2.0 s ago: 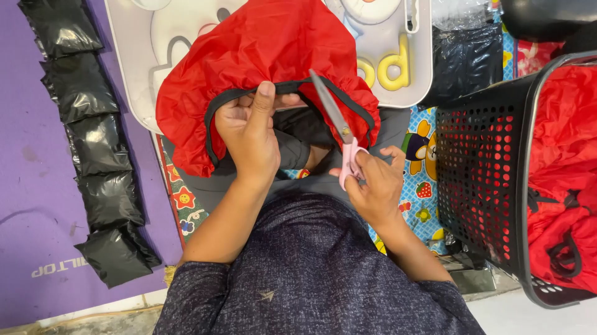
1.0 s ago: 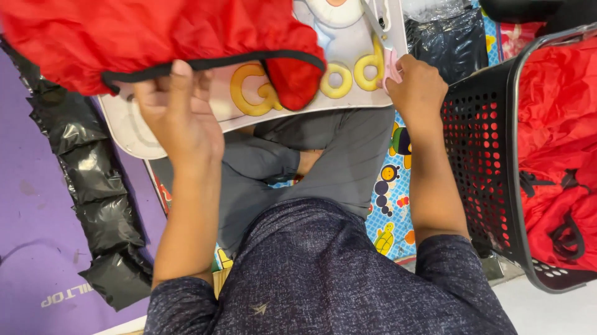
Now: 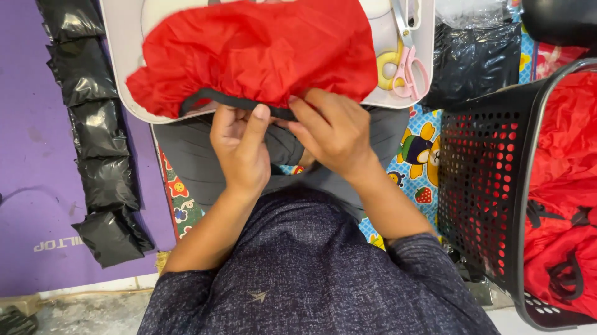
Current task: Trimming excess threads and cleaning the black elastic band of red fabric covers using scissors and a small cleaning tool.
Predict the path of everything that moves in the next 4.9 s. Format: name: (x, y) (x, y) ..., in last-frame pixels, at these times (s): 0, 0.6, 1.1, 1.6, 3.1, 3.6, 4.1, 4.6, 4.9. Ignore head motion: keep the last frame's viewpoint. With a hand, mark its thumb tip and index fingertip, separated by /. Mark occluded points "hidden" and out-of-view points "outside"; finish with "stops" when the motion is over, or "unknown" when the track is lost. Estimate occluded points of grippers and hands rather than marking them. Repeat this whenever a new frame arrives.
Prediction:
red fabric cover with black elastic band: (254, 56) (207, 47) (208, 61) (227, 66) (257, 79) stops
left hand: (263, 104)/(254, 94) (102, 66)/(123, 81) (185, 91)/(192, 83) (79, 102)/(135, 93) (225, 103)/(237, 89) (278, 112)/(251, 83) (286, 115)/(256, 92) (281, 105)/(235, 68) (283, 102)/(234, 81)
right hand: (288, 117)/(292, 100) (349, 82)/(346, 73) (275, 113)/(287, 92) (369, 87)/(366, 78) (329, 99)/(329, 94) (303, 110)/(304, 106) (303, 104)/(307, 101) (297, 103)/(297, 96) (300, 96)/(300, 94)

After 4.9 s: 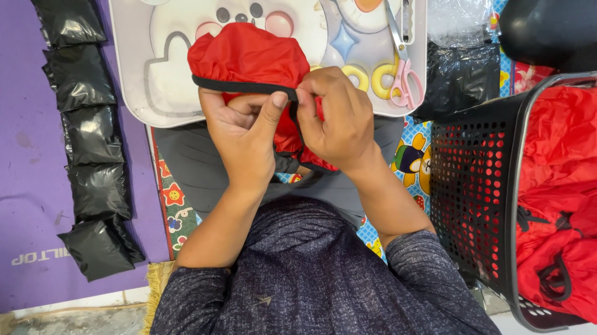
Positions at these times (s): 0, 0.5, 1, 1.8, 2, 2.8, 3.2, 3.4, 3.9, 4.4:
red fabric cover with black elastic band: (261, 67) (281, 70) (280, 69) (280, 67) (278, 66) (268, 64) stops
pink-handled scissors: (403, 54) (403, 53) (404, 52) (404, 89) (372, 114) (344, 122) (349, 118) (349, 117) (357, 118) (348, 120)
left hand: (282, 93)/(235, 71) (266, 87)/(254, 68) (272, 97)/(248, 62) (276, 98)/(251, 61) (275, 96)/(250, 59) (276, 101)/(250, 63) (278, 101)/(253, 65) (278, 100)/(253, 65) (272, 99)/(246, 62) (276, 101)/(247, 64)
right hand: (300, 84)/(299, 84) (399, 83)/(410, 75) (405, 90)/(412, 82) (385, 129)/(394, 105) (364, 149)/(376, 132) (363, 149)/(364, 136) (356, 138)/(374, 133) (360, 133)/(377, 133) (352, 145)/(373, 134) (366, 136)/(376, 136)

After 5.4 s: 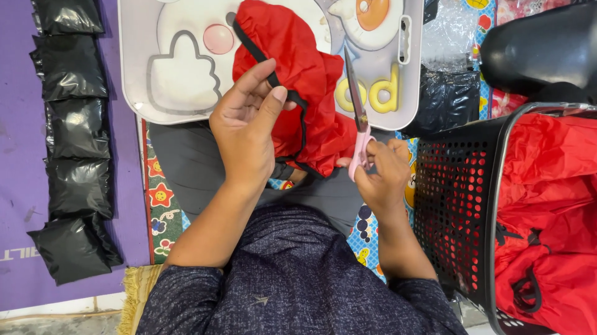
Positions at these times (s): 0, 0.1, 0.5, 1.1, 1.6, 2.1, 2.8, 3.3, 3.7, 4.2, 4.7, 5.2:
red fabric cover with black elastic band: (300, 74) (296, 73) (293, 71) (292, 71) (295, 71) (291, 71) (289, 77) (291, 79) (280, 72) (287, 68) (282, 69) (277, 70)
pink-handled scissors: (362, 125) (361, 125) (352, 137) (356, 139) (354, 140) (356, 138) (385, 77) (402, 82) (357, 89) (363, 134) (359, 129) (359, 122)
left hand: (282, 93)/(272, 64) (283, 94)/(272, 65) (283, 97)/(272, 65) (289, 102)/(266, 62) (277, 105)/(264, 59) (276, 104)/(260, 56) (290, 92)/(284, 89) (277, 90)/(276, 88) (262, 79)/(262, 72) (277, 83)/(262, 72) (273, 89)/(258, 75) (265, 88)/(250, 75)
right hand: (348, 158)/(359, 151) (345, 159)/(359, 157) (346, 162)/(363, 160) (347, 164)/(367, 159) (347, 165)/(365, 161) (348, 165)/(365, 160) (332, 109)/(347, 107) (343, 109)/(358, 107) (324, 133)/(348, 120) (371, 153)/(375, 148) (371, 147)/(374, 138) (372, 136)/(379, 129)

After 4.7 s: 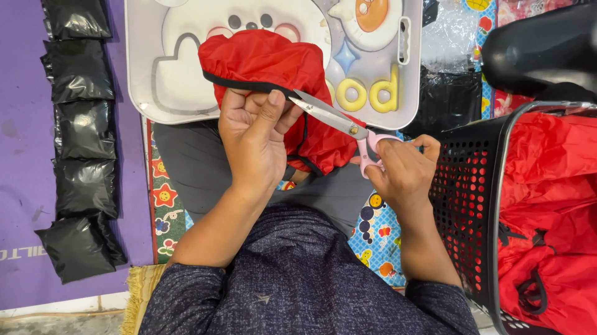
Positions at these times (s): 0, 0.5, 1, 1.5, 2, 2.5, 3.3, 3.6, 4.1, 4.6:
pink-handled scissors: (356, 131) (357, 124) (357, 124) (357, 132) (350, 131) (359, 125) (362, 125) (363, 124) (371, 130) (353, 130)
left hand: (273, 92)/(259, 78) (265, 90)/(251, 78) (269, 86)/(254, 72) (274, 84)/(259, 70) (273, 88)/(258, 71) (269, 89)/(256, 68) (275, 92)/(258, 65) (274, 91)/(257, 63) (278, 98)/(248, 63) (274, 99)/(246, 59)
right hand: (368, 150)/(372, 140) (369, 139)/(376, 132) (367, 140)/(377, 132) (345, 170)/(358, 153) (361, 152)/(361, 145) (368, 145)/(375, 137) (371, 141)/(384, 133) (374, 143)/(377, 139) (362, 153)/(383, 154) (342, 162)/(359, 155)

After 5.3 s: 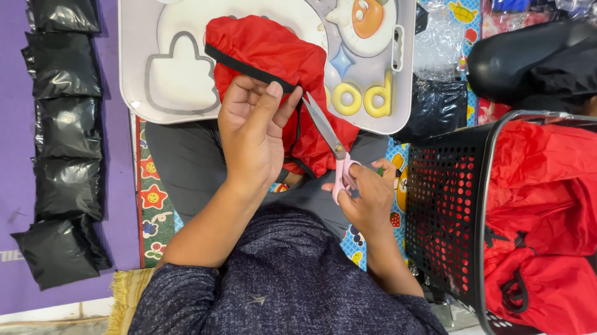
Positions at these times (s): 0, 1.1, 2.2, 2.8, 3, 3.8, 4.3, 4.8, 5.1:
red fabric cover with black elastic band: (282, 67) (286, 71) (288, 73) stops
pink-handled scissors: (339, 150) (341, 144) (351, 135) (355, 130) (352, 129) (359, 131) (366, 127) (375, 88) (371, 75)
left hand: (271, 90)/(266, 83) (283, 97)/(277, 89) (279, 94)/(273, 90) (276, 96)/(272, 89) (274, 95)/(270, 88) (285, 100)/(264, 71) (278, 93)/(260, 68) (272, 93)/(257, 64) (271, 91)/(253, 62)
right hand: (326, 180)/(346, 175) (347, 166)/(349, 163) (364, 154)/(363, 152) (364, 144)/(369, 140) (362, 145)/(365, 140) (338, 156)/(355, 152) (348, 158)/(359, 151) (368, 119)/(379, 113) (371, 107)/(378, 106)

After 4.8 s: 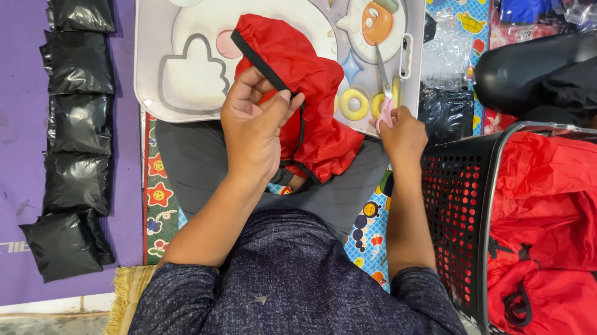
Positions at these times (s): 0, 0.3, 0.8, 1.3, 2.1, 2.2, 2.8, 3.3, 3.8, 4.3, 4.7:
red fabric cover with black elastic band: (306, 76) (306, 76) (306, 80) (308, 87) (317, 87) (318, 86) (325, 85) (324, 86) (330, 83) (326, 86) (323, 86)
pink-handled scissors: (387, 93) (384, 80) (381, 66) (393, 73) stops
left hand: (287, 94)/(274, 65) (286, 91)/(270, 63) (278, 90)/(280, 86) (313, 107)/(309, 114) (316, 114)/(314, 118) (319, 112)/(316, 116) (333, 108)/(330, 110) (329, 113)/(323, 105) (334, 99)/(329, 91) (341, 109)/(330, 87) (337, 114)/(324, 90)
right hand: (380, 123)/(391, 118) (382, 111)/(390, 110) (385, 105)/(396, 94) (327, 118)/(332, 119) (347, 118)/(350, 117) (347, 120)/(350, 121) (353, 117)/(356, 119) (351, 118)/(356, 116) (364, 108)/(375, 108) (372, 103)/(366, 105) (370, 103)/(373, 101)

